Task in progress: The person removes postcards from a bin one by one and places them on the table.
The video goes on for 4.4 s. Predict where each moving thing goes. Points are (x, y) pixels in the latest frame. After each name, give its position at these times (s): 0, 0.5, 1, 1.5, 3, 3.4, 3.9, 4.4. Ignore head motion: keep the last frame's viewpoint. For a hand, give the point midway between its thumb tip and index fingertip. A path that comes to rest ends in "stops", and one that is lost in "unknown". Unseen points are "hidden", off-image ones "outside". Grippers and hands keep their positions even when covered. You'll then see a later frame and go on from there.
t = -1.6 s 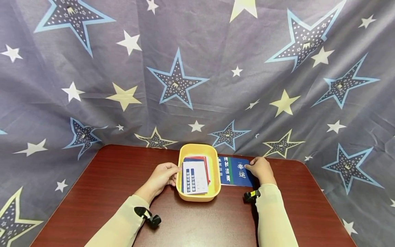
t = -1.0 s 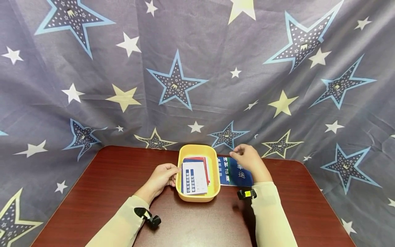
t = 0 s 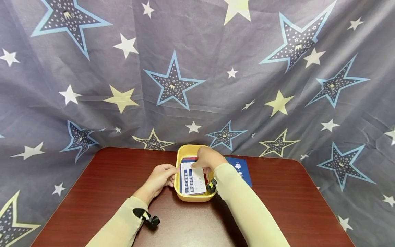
white postcard with blue text strips: (193, 178) (195, 178) (198, 173) (218, 161) (243, 170) stops
right hand: (191, 165) (191, 167) (197, 158) (217, 151) (243, 164) (243, 166) (244, 164) (237, 156)

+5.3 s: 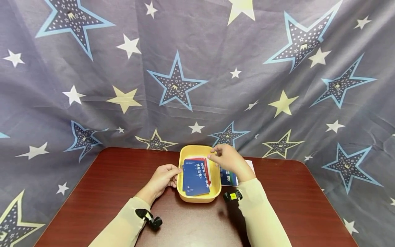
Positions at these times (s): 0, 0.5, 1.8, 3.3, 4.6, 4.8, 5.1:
blue postcard with crescent moon: (196, 178) (196, 178) (202, 169) (252, 163) (249, 172) stops
right hand: (204, 154) (192, 160) (199, 154) (251, 154) (248, 167) stops

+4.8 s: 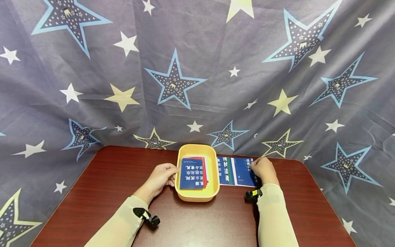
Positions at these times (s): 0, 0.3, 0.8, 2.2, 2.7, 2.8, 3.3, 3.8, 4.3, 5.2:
blue postcard with large white characters: (192, 174) (192, 174) (192, 174) (192, 174) (192, 174) (192, 174) (196, 173) (206, 165) (228, 160) (249, 164)
right hand: (246, 166) (245, 166) (244, 162) (190, 156) (188, 164) (188, 165) (193, 159) (205, 151) (226, 150) (248, 157)

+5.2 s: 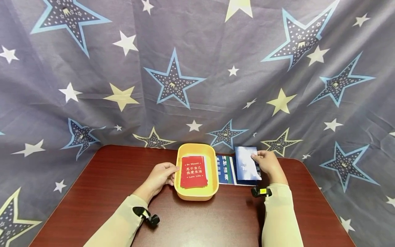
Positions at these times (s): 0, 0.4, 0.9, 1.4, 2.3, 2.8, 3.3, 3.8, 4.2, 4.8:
blue postcard with large white characters: (248, 163) (248, 168) (245, 171) (244, 172) (245, 177) stops
red "Be Myself, Love Life" postcard: (194, 172) (194, 172) (194, 172) (194, 172) (194, 172) (194, 172) (194, 172) (194, 172) (193, 174) (201, 161)
right hand: (247, 156) (247, 160) (246, 163) (246, 164) (234, 153) (214, 153) (192, 154) (189, 164) (191, 163) (200, 148)

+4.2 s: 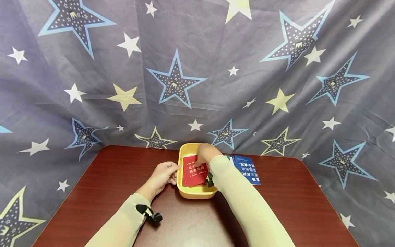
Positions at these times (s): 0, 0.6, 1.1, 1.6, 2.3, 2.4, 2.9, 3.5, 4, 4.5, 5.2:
red "Be Myself, Love Life" postcard: (196, 170) (203, 158) (218, 154) (233, 152) (251, 162) (251, 164) (249, 167) stops
right hand: (193, 162) (201, 148) (215, 147) (231, 144) (251, 156) (250, 158) (249, 165) (248, 161) (232, 150) (211, 151) (189, 159)

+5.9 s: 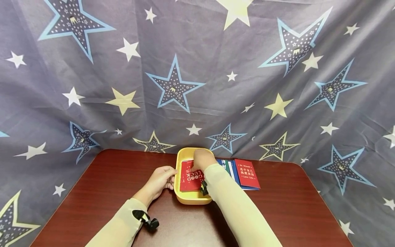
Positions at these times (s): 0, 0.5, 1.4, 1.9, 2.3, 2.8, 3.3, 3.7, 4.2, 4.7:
red "Good Luck" postcard: (194, 175) (198, 168) (229, 158) (239, 159) (253, 164) (249, 171) (248, 174) stops
right hand: (189, 164) (195, 156) (228, 147) (239, 148) (252, 155) (251, 164) (250, 169) (250, 168) (242, 159) (222, 155)

